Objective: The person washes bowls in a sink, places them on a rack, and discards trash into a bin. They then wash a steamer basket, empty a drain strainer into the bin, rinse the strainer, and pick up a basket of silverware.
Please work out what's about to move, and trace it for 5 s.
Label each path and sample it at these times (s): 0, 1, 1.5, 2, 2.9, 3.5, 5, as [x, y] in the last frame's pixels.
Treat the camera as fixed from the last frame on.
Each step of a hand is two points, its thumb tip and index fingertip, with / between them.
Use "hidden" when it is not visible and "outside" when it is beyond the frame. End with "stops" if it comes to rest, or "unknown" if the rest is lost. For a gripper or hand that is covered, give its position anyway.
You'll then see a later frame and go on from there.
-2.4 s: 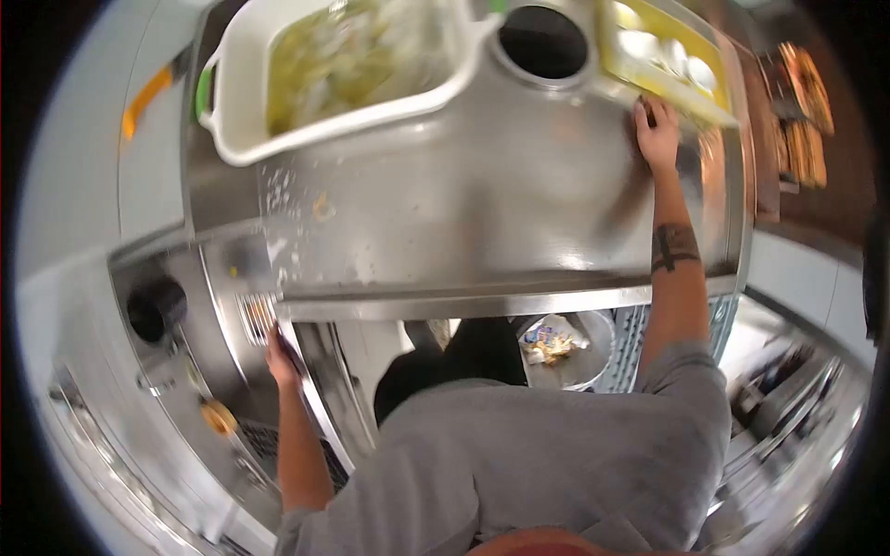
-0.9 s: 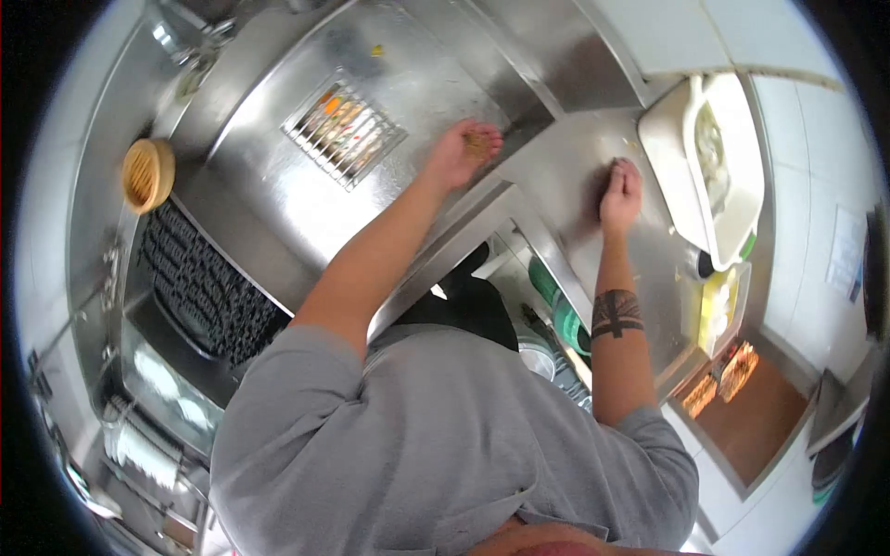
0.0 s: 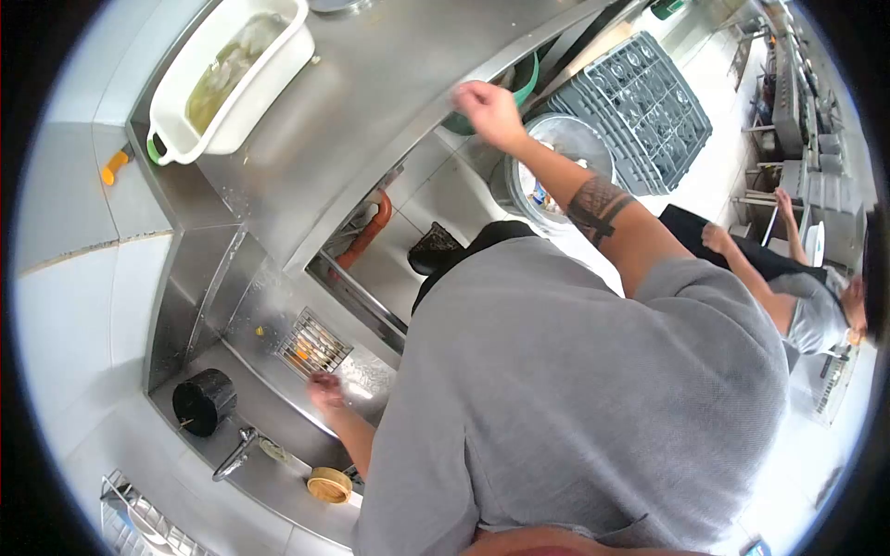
stack of gray glass racks: [637, 114] [637, 114] [637, 114] [637, 114] [637, 114] [637, 114] [640, 138]
left hand: [309, 369]/[314, 370] [586, 134]/[564, 121] [432, 242]/[427, 244] [446, 308]/[445, 305] [436, 323]/[433, 318] [433, 321]/[430, 317] [436, 321]/[430, 328]
right hand: [458, 92]/[455, 90] [663, 218]/[656, 219] [643, 214]/[638, 216] [643, 244]/[638, 245] [639, 242]/[633, 242] [628, 236]/[622, 236] [653, 158]/[652, 152]

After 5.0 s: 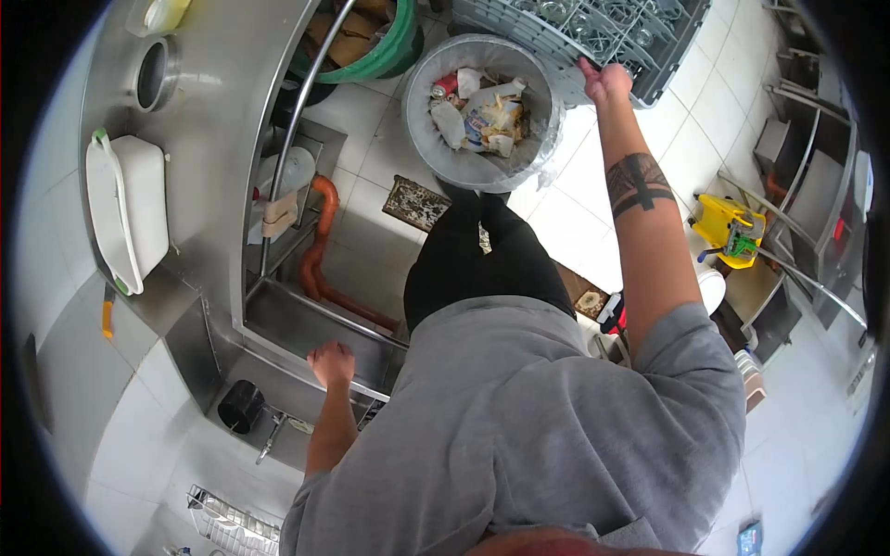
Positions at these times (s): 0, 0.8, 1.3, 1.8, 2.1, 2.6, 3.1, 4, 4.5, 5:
gray trash bin: [481, 114] [481, 113] [495, 134] [492, 114] stops
green trash bin: [362, 36] [360, 42] [327, 44] [329, 105] [343, 143] [360, 172] stops
stack of gray glass racks: [598, 31] [571, 4] stops
white plastic bag: [448, 124] [448, 124] [448, 124] [448, 124] [448, 124] [448, 124] [460, 117] [447, 125] [385, 184] [385, 184]
clear bag with food scraps: [501, 135] [501, 135] [501, 135] [501, 135] [501, 135] [501, 135] [525, 137] [497, 129] [364, 163] [364, 163]
left hand: [340, 343]/[339, 347] [374, 66]/[367, 48] [343, 90]/[339, 80] [344, 157]/[344, 153] [367, 203]/[367, 196] [416, 211]/[412, 212] [465, 113]/[462, 119] [455, 147]/[447, 143] [364, 213]/[361, 212] [398, 198]/[399, 199]
right hand: [605, 65]/[607, 55] [499, 170]/[509, 174] [553, 181]/[553, 179] [510, 180]/[508, 179] [522, 172]/[526, 175] [506, 144]/[526, 131] [519, 116]/[530, 110] [454, 142]/[453, 134] [400, 160]/[399, 143] [479, 89]/[483, 79]

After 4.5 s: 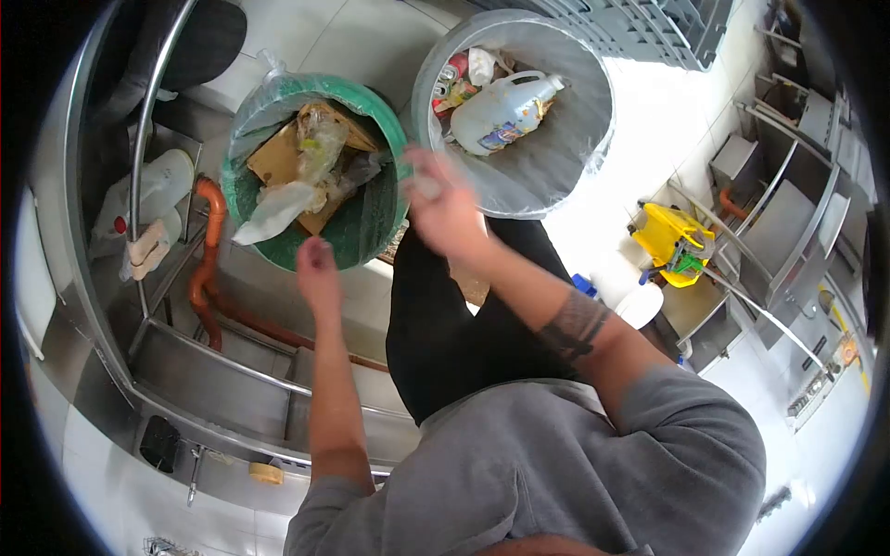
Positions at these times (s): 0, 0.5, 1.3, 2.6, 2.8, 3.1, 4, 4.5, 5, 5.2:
gray trash bin: [512, 114] [512, 114] [512, 114] [512, 114] [512, 114] [486, 74] [271, 1] stops
green trash bin: [316, 172] [320, 167] [320, 166] [317, 166] [316, 167] [317, 184] [313, 182] [425, 159] [426, 58] [423, 53]
crumpled white paper: [480, 65] [479, 62] [496, 84] [357, 183] [357, 183] [357, 183] hidden hidden hidden hidden
left hand: [326, 240]/[319, 235] [371, 217]/[371, 216] [372, 218]/[372, 217] [375, 220]/[374, 220] [382, 221]/[377, 224] [383, 260]/[367, 264] [339, 270]/[325, 255] [438, 255]/[421, 234] [348, 116]/[318, 103] [362, 128]/[330, 113]
right hand: [411, 180]/[414, 153] [477, 78]/[479, 67] [500, 89]/[496, 73] [517, 136]/[529, 120] [586, 177]/[597, 173] [547, 144]/[551, 139] [391, 183]/[400, 170] [514, 193]/[519, 181] [458, 143]/[455, 134] [464, 143]/[465, 142]

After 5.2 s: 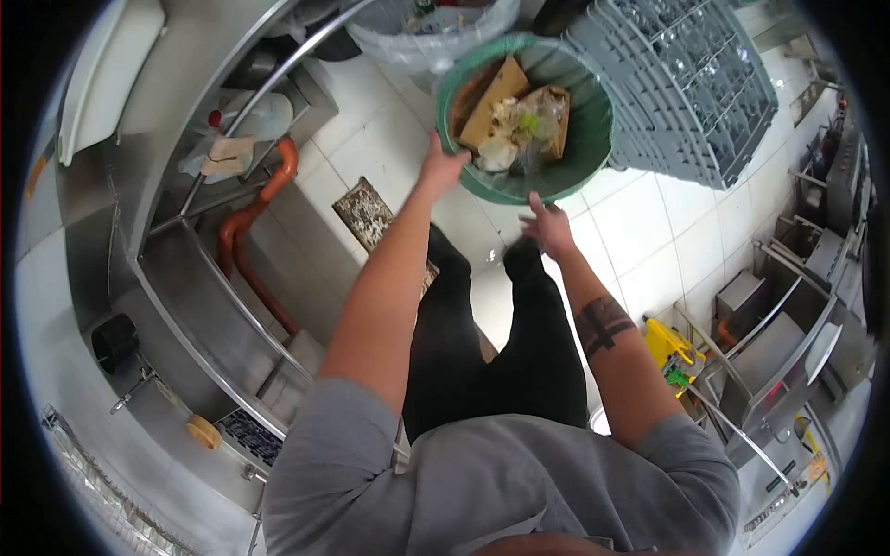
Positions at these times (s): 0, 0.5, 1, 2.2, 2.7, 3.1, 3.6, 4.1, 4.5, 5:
green trash bin: [524, 120] [504, 116] stops
left hand: [464, 154]/[440, 133] [359, 344]/[357, 332] [282, 321]/[279, 307] [210, 330]/[211, 319] [246, 464]/[246, 461] [394, 526]/[401, 518] [252, 512]/[247, 500] [392, 509]/[388, 507] [210, 481]/[207, 475] [214, 454]/[204, 462]
right hand: [534, 196]/[532, 199] [581, 320]/[580, 319] [552, 320]/[554, 328] [432, 115]/[434, 122] [237, 146]/[250, 145] [161, 366]/[174, 361] [247, 483]/[256, 485] [217, 437]/[225, 434] [211, 451]/[219, 456] [185, 435]/[197, 430]

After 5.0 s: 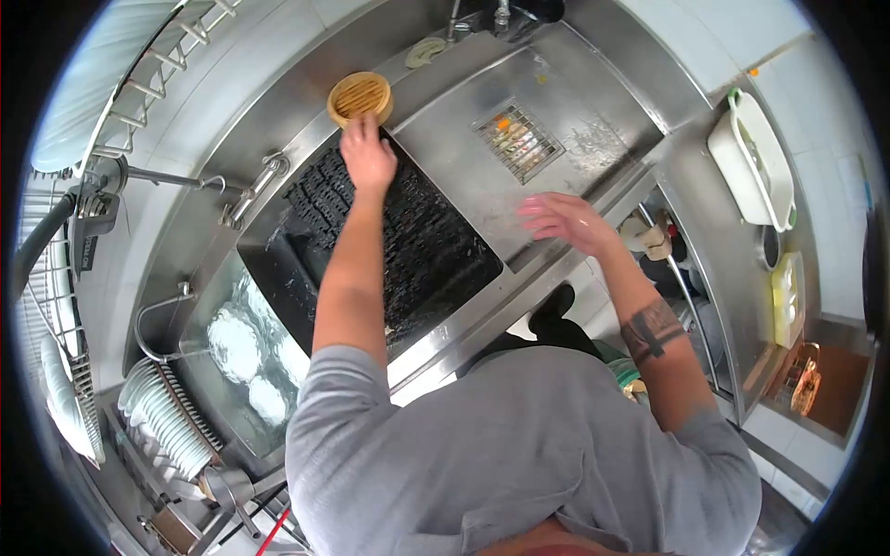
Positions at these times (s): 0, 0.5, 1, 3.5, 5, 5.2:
bamboo steamer basket: [360, 100] [439, 122] [595, 153] [461, 542] outside outside
left hand: [385, 136]/[373, 110] [443, 165]/[451, 157] [502, 221]/[498, 198] [597, 547]/[599, 540] [514, 534]/[510, 529] [490, 547]/[481, 545]
right hand: [546, 191]/[527, 198] [559, 197]/[544, 192] [618, 197]/[641, 181] outside outside outside

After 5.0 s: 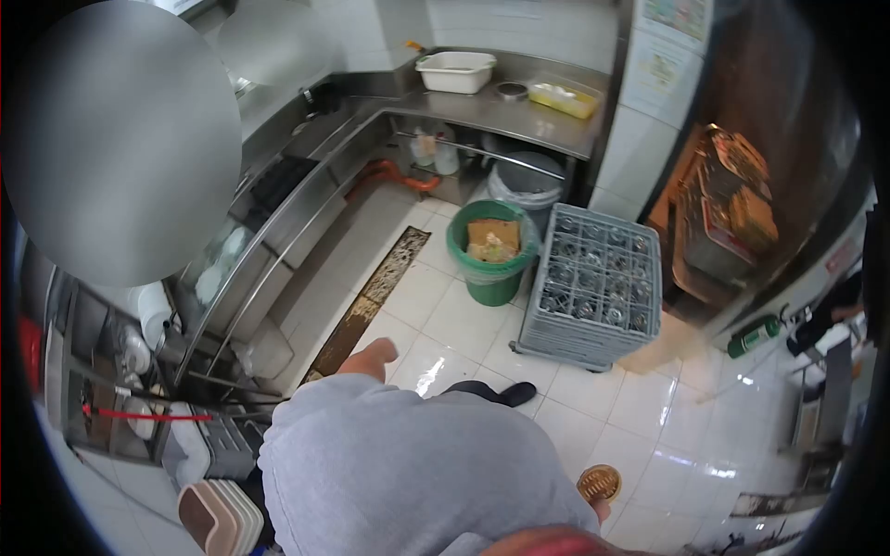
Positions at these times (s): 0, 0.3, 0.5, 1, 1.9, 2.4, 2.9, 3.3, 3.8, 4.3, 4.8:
bamboo steamer basket: [599, 485] [579, 442] [522, 383] [378, 274] [216, 199] hidden hidden hidden [164, 150] stops
left hand: [394, 352]/[391, 352] [372, 381]/[366, 387] [357, 378]/[356, 382] [279, 398]/[283, 405] [258, 304]/[260, 310] unknown
right hand: [594, 490]/[594, 493] [566, 462]/[576, 458] [521, 404]/[529, 401] [379, 273]/[384, 272] [214, 176]/[213, 178] unknown

